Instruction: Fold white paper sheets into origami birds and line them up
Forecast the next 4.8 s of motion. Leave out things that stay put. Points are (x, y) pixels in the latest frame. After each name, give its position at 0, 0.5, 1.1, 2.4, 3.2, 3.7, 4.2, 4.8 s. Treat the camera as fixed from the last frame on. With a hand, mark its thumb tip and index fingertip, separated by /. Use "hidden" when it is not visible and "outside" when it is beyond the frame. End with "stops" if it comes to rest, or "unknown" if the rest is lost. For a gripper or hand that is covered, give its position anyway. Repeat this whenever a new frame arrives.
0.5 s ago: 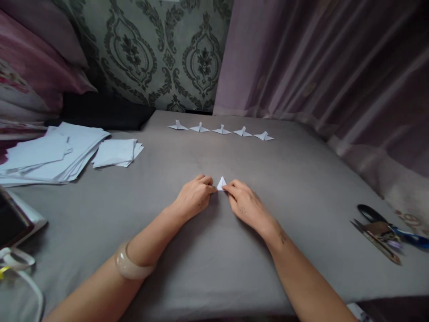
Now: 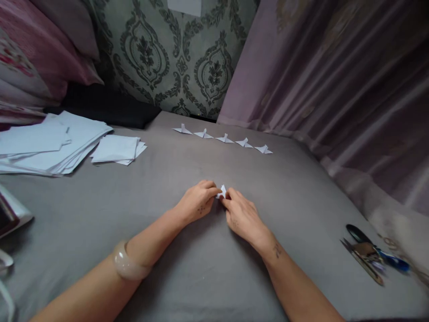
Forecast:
white origami bird: (223, 192) (223, 194) (223, 196) (223, 197) (232, 195) (227, 194) stops
left hand: (212, 196)/(223, 195) (212, 199)/(220, 201) (213, 195)/(220, 197) (224, 198)/(222, 199) (230, 194)/(228, 197) (223, 193)/(221, 198) (226, 197)/(229, 190) (213, 182)/(219, 180)
right hand: (230, 206)/(220, 206) (239, 212)/(226, 204) (235, 206)/(224, 203) (241, 199)/(232, 194) (239, 197)/(234, 198) (233, 195)/(230, 198) (249, 190)/(243, 185) (244, 194)/(237, 188)

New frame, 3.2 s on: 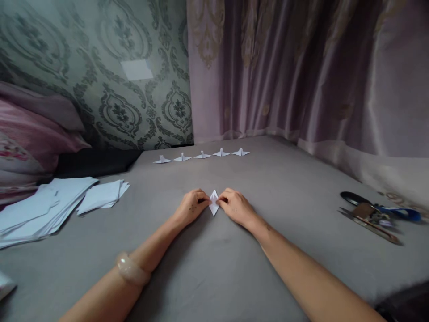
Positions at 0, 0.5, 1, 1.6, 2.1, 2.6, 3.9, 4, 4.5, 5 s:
left hand: (210, 201)/(210, 204) (203, 202)/(202, 207) (205, 204)/(208, 197) (189, 194)/(196, 191) (203, 204)/(206, 201) (206, 202)/(206, 205) (208, 202)/(210, 204) stops
right hand: (219, 201)/(217, 204) (213, 201)/(212, 204) (225, 190)/(220, 188) (222, 196)/(216, 193) (219, 199)/(215, 197) (214, 203)/(213, 205) (208, 198)/(210, 202) stops

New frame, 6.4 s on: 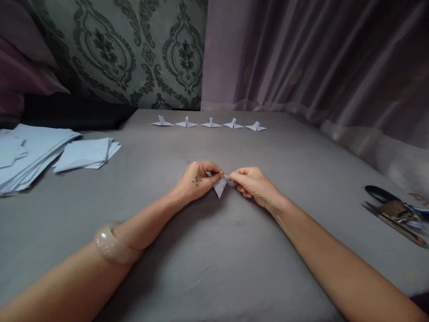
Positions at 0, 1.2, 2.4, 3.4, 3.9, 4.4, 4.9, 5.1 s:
left hand: (223, 175)/(223, 177) (217, 179)/(214, 178) (219, 183)/(218, 178) (219, 178)/(222, 179) (218, 178)/(223, 180) (219, 179)/(225, 179) stops
right hand: (229, 177)/(232, 181) (237, 176)/(230, 173) (236, 181)/(227, 179) (228, 179)/(226, 178) (226, 179)/(223, 179) (224, 175)/(224, 180) (226, 176)/(229, 182) (226, 176)/(230, 182)

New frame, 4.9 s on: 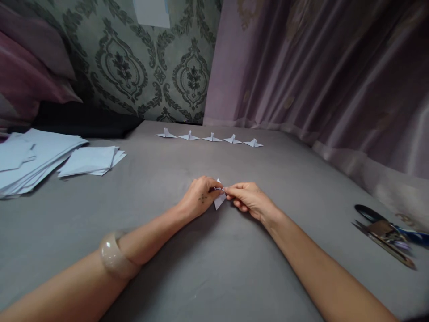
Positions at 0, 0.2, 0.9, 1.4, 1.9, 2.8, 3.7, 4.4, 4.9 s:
white origami bird: (221, 195) (220, 196) (221, 196) (218, 193) (203, 180) (245, 152) (248, 150) stops
left hand: (222, 191)/(225, 192) (222, 191)/(225, 193) (222, 191)/(226, 195) (218, 186)/(222, 190) (205, 181)/(199, 172) (242, 151)/(239, 153) (248, 151)/(242, 150) (248, 150)/(243, 150) (253, 151)/(244, 152)
right hand: (225, 189)/(227, 195) (225, 189)/(228, 195) (227, 193)/(232, 197) (230, 194)/(235, 198) (231, 194)/(232, 197) (235, 212)/(232, 212) (243, 216)/(246, 215) (239, 216)/(242, 215) (242, 215)/(239, 215)

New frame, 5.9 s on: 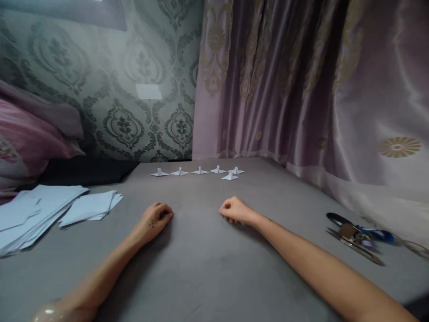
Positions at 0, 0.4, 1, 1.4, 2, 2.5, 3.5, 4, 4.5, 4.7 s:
left hand: (173, 213)/(172, 215) (172, 212)/(171, 215) (175, 211)/(173, 215) (175, 210)/(173, 214) (170, 208)/(168, 207) (161, 215)/(164, 217) (96, 214)/(100, 194) (95, 211)/(92, 194) (92, 210)/(92, 195) (91, 207)/(92, 195)
right hand: (223, 212)/(223, 215) (232, 181)/(234, 180) (233, 179)/(234, 179) (233, 178)/(233, 179) (226, 203)/(225, 199) (223, 215)/(220, 209) stops

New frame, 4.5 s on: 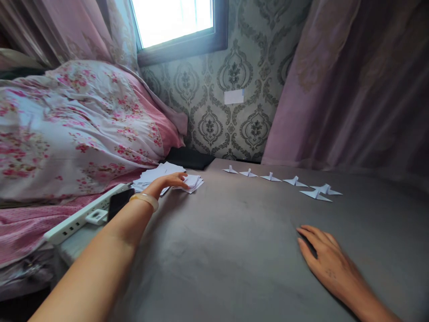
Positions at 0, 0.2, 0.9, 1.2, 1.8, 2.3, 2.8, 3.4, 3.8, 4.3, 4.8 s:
white square paper sheet: (190, 182) (189, 182) (191, 183) (214, 168) (286, 235) (283, 233) (282, 237) (285, 235) stops
left hand: (188, 187)/(188, 176) (188, 185)/(188, 177) (186, 177)/(186, 181) (211, 167)/(210, 169) (285, 236)/(281, 232) (279, 232)/(275, 237) (261, 223)/(258, 227) (267, 249)/(274, 241) (274, 238)/(274, 243) (275, 240)/(269, 244) (271, 233)/(259, 238)
right hand: (300, 241)/(297, 231) (300, 241)/(296, 230) (306, 243)/(298, 232) (306, 243)/(298, 233) (308, 250)/(293, 224) (308, 249)/(288, 239) (307, 258)/(285, 247) (301, 252)/(287, 248) (301, 253)/(288, 250) (301, 250)/(298, 256) (301, 246)/(307, 258)

